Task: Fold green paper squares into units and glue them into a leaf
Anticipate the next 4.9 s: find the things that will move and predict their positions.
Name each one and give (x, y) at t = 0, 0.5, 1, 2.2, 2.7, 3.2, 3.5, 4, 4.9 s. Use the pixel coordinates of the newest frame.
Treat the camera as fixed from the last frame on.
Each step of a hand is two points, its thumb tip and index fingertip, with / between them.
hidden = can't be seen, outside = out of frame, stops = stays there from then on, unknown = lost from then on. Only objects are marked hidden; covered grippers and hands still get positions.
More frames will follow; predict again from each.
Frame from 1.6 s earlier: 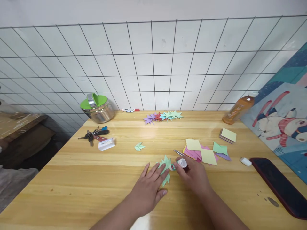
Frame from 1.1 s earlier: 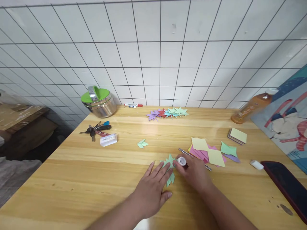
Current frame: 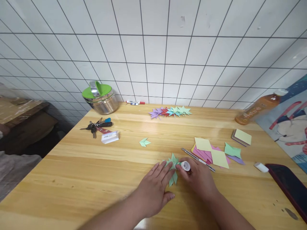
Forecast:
green and white glue stick: (184, 165) (183, 160) (187, 164) (253, 156) (223, 136) (225, 135) stops
green origami leaf: (173, 169) (173, 169) (172, 168) (173, 171) (173, 171) (173, 171) (173, 171) (173, 171) (175, 175)
small folded green paper unit: (144, 142) (144, 142) (144, 142) (144, 142) (144, 142) (144, 140) (174, 154) (180, 165) (177, 162)
left hand: (174, 195)/(176, 169) (175, 196)/(176, 170) (175, 195)/(176, 170) (167, 175)/(171, 160) (137, 138)/(134, 135) (143, 141)/(139, 141) (173, 154)/(164, 138) (181, 166)/(172, 148) (168, 172)/(173, 171)
right hand: (178, 164)/(180, 165) (178, 158)/(181, 159) (182, 163)/(183, 160) (255, 159)/(247, 156) (220, 138)/(221, 136) (236, 149)/(246, 138) (192, 170)/(187, 152) (188, 161)/(186, 163) (183, 159)/(184, 158)

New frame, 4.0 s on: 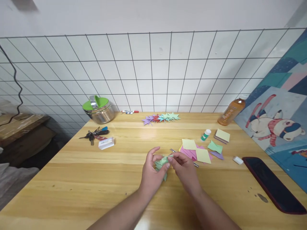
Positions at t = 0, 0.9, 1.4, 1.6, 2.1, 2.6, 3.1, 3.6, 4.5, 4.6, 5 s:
left hand: (166, 162)/(159, 147) (158, 170)/(163, 170) (160, 170)/(166, 169) (160, 170)/(165, 169) (159, 172)/(166, 165) (158, 172)/(165, 167) (157, 173)/(164, 169) (156, 175)/(166, 168) (162, 164)/(164, 165) (160, 162)/(162, 163) (161, 161)/(157, 147)
right hand: (170, 156)/(170, 158) (171, 158)/(172, 158) (170, 158)/(169, 156) (169, 158)/(169, 156) (170, 159)/(169, 157) (169, 159)/(168, 157) (167, 160)/(165, 152) (166, 157)/(167, 148) (171, 159)/(168, 153) (171, 160)/(168, 156) (172, 162)/(172, 163)

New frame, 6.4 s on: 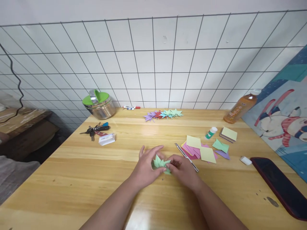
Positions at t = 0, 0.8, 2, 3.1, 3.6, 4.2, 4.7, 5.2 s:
green origami leaf: (162, 165) (164, 152) (161, 144) stops
green paper square: (221, 146) (221, 146) (217, 142) (168, 160) (167, 160) (165, 162) (164, 161) (163, 168)
silver craft knife: (187, 158) (185, 155) (176, 148) stops
left hand: (164, 167)/(163, 148) (168, 170)/(170, 154) (175, 178)/(178, 166) (165, 157)/(172, 166) (168, 162)/(167, 163) (168, 163)/(167, 166) (164, 158)/(163, 163) (166, 163)/(166, 160)
right hand: (167, 164)/(167, 167) (195, 164)/(194, 163) (221, 147)/(219, 147) (171, 157)/(174, 161) (170, 158)/(170, 151) (170, 159)/(169, 163) (168, 158)/(167, 160) (167, 163)/(168, 168)

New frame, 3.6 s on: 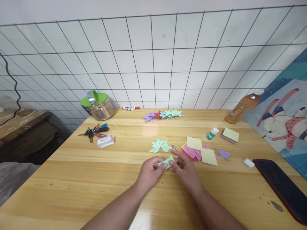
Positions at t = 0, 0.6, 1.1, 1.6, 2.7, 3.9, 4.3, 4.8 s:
green paper square: (166, 162) (165, 165) (164, 164) (162, 172) (163, 167) (159, 160) (157, 162) (151, 156)
silver craft knife: (175, 149) (175, 149) (175, 149) (175, 149) (175, 149) (181, 160) (183, 168) (167, 169)
left hand: (168, 165)/(167, 166) (168, 166)/(167, 168) (164, 161)/(163, 166) (166, 166)/(166, 163) (161, 158)/(161, 154) (162, 160)/(160, 163) (160, 161)/(159, 160) (154, 156)/(154, 156)
right hand: (170, 161)/(170, 153) (170, 162)/(169, 166) (168, 161)/(167, 163) (167, 166)/(168, 172) (167, 165)/(165, 169) (185, 164)/(183, 163) (191, 172)/(188, 171) (171, 172)/(171, 172)

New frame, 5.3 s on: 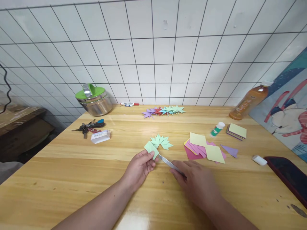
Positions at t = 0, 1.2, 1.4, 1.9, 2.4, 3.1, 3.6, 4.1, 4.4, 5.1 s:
left hand: (156, 153)/(155, 154) (156, 153)/(155, 153) (155, 153)/(156, 153) (155, 153)/(155, 153) (155, 153)/(156, 154) (157, 153)/(158, 155) (159, 155)/(159, 159) (156, 154)/(157, 156) stops
right hand: (175, 169)/(173, 168) (175, 169)/(174, 170) (175, 169)/(174, 170) (175, 169)/(175, 170) (175, 170)/(176, 171) (175, 168)/(178, 171) (175, 168)/(178, 170) (179, 166)/(177, 162) stops

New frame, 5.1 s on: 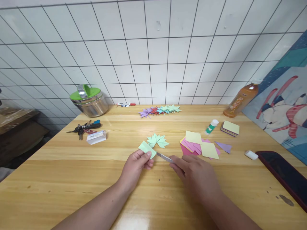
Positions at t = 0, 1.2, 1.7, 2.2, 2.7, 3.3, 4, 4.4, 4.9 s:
left hand: (152, 152)/(153, 156) (155, 154)/(157, 154) stops
right hand: (173, 164)/(173, 161) (172, 165)/(167, 157) (171, 167)/(167, 157) (173, 165)/(168, 156) stops

